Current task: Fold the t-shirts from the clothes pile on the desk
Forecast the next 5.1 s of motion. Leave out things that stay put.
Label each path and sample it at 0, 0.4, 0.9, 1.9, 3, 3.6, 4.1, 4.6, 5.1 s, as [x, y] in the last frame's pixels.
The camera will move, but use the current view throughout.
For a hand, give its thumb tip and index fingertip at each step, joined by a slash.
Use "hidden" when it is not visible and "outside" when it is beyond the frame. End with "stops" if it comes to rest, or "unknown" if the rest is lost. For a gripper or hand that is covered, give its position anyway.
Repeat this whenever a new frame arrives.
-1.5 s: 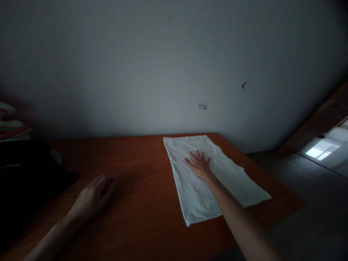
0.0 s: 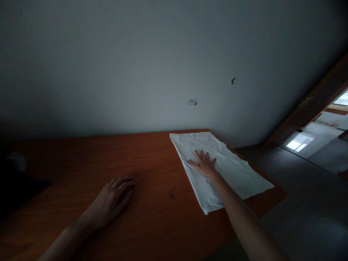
white folded t-shirt: [214, 168] [156, 192] stops
black t-shirt with red logo and white trim: outside outside outside outside hidden [48, 201] [80, 197] [58, 193] [69, 191]
left hand: [131, 192]/[136, 186] [131, 192]/[135, 186] [122, 185]/[125, 182] [118, 187]/[121, 185] [64, 172]/[59, 183] [129, 201]/[124, 205] [116, 185]/[116, 174] unknown
right hand: [188, 160]/[195, 150] [190, 160]/[198, 153] [155, 165]/[155, 165] [137, 181]/[137, 183] [133, 184]/[137, 181] [134, 181]/[136, 180] [154, 160]/[143, 163] [128, 190]/[140, 161] [156, 162]/[146, 169]

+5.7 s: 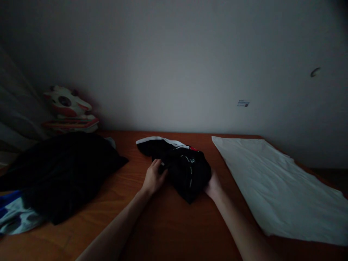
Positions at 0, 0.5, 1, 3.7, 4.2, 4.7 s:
black t-shirt with red logo and white trim: [181, 164] [172, 160] [177, 162] [178, 164] [163, 186] [171, 186]
left hand: [166, 168]/[165, 164] [175, 180]/[174, 163] [166, 175]/[175, 175] [170, 170]/[171, 168] [116, 151]/[133, 157] [150, 165]/[146, 150]
right hand: [200, 160]/[193, 163] [183, 174]/[186, 167] [193, 167]/[193, 175] [189, 174]/[189, 166] [207, 158]/[205, 149] [188, 172]/[195, 176]

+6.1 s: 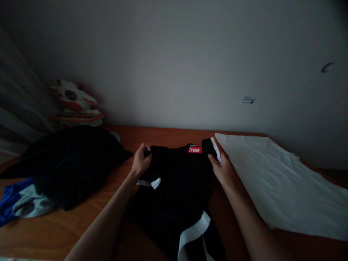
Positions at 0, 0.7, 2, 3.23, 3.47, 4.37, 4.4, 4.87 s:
black t-shirt with red logo and white trim: [175, 194] [172, 196] [174, 199] [175, 200] [176, 186] [171, 181] stops
left hand: [151, 153]/[149, 151] [148, 150]/[150, 148] [150, 155]/[154, 148] [143, 155]/[148, 154] [139, 142]/[141, 140] [154, 157]/[152, 154] [155, 158]/[153, 154] [145, 157]/[146, 151]
right hand: [209, 155]/[211, 156] [201, 165]/[200, 162] [201, 159]/[198, 163] [211, 163]/[206, 160] [209, 154]/[208, 148] [208, 160]/[210, 157] [208, 160]/[210, 158] [209, 158]/[210, 163]

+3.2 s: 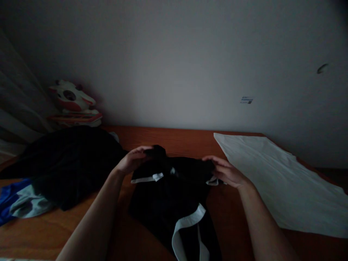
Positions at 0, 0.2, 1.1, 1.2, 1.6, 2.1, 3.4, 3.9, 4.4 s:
black t-shirt with red logo and white trim: [173, 199] [174, 186] [170, 180] [170, 180] [169, 180] [172, 179] [171, 169] [168, 169] [160, 176]
left hand: [142, 155]/[147, 153] [137, 142]/[140, 140] [152, 156]/[151, 153] [154, 157]/[151, 153] [144, 157]/[145, 151] [145, 157]/[146, 151] [150, 190]/[154, 184] [143, 200]/[154, 179] [123, 221]/[127, 214]
right hand: [209, 163]/[204, 159] [207, 153]/[206, 147] [206, 159]/[208, 156] [206, 160]/[208, 157] [208, 157]/[208, 163] [214, 156]/[217, 148] [208, 164]/[210, 161] [190, 215]/[191, 197] [192, 212]/[191, 204]

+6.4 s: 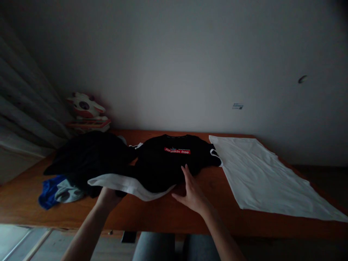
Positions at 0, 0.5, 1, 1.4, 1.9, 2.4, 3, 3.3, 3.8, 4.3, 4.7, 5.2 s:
black t-shirt with red logo and white trim: [164, 164] [166, 162] [168, 171] [173, 175] [175, 182] [174, 181] [173, 181] [167, 174] [170, 173] stops
right hand: [174, 194]/[180, 168] [195, 173]/[188, 162] [208, 200]/[208, 198] [240, 198]/[237, 193] [236, 202]/[230, 192] [198, 182]/[201, 172] [198, 181]/[199, 173] [191, 176]/[192, 169] [202, 157]/[209, 155] [227, 148]/[227, 148] [197, 156]/[199, 152] [193, 155]/[197, 149]

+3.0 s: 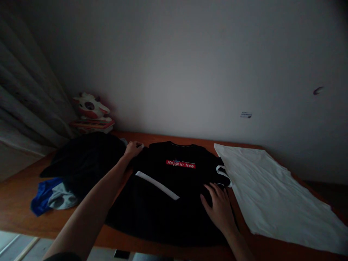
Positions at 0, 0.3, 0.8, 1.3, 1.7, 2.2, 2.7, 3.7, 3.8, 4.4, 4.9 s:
black t-shirt with red logo and white trim: [174, 191] [168, 183] [172, 183] [172, 185] [172, 184] [172, 184] [172, 184] [170, 183] stops
left hand: [141, 147]/[141, 145] [127, 142]/[127, 136] [158, 178]/[155, 163] [155, 182]/[149, 166] [161, 161]/[159, 154] [162, 155]/[153, 146] [169, 165]/[164, 155] stops
right hand: [202, 195]/[204, 186] [195, 189]/[196, 181] [207, 167]/[215, 165] [235, 160]/[234, 160] [201, 166]/[203, 162] [197, 165]/[202, 158] [209, 162]/[211, 159] [206, 188]/[220, 197] [212, 202]/[231, 206] [217, 164]/[220, 171] [208, 162]/[208, 156]

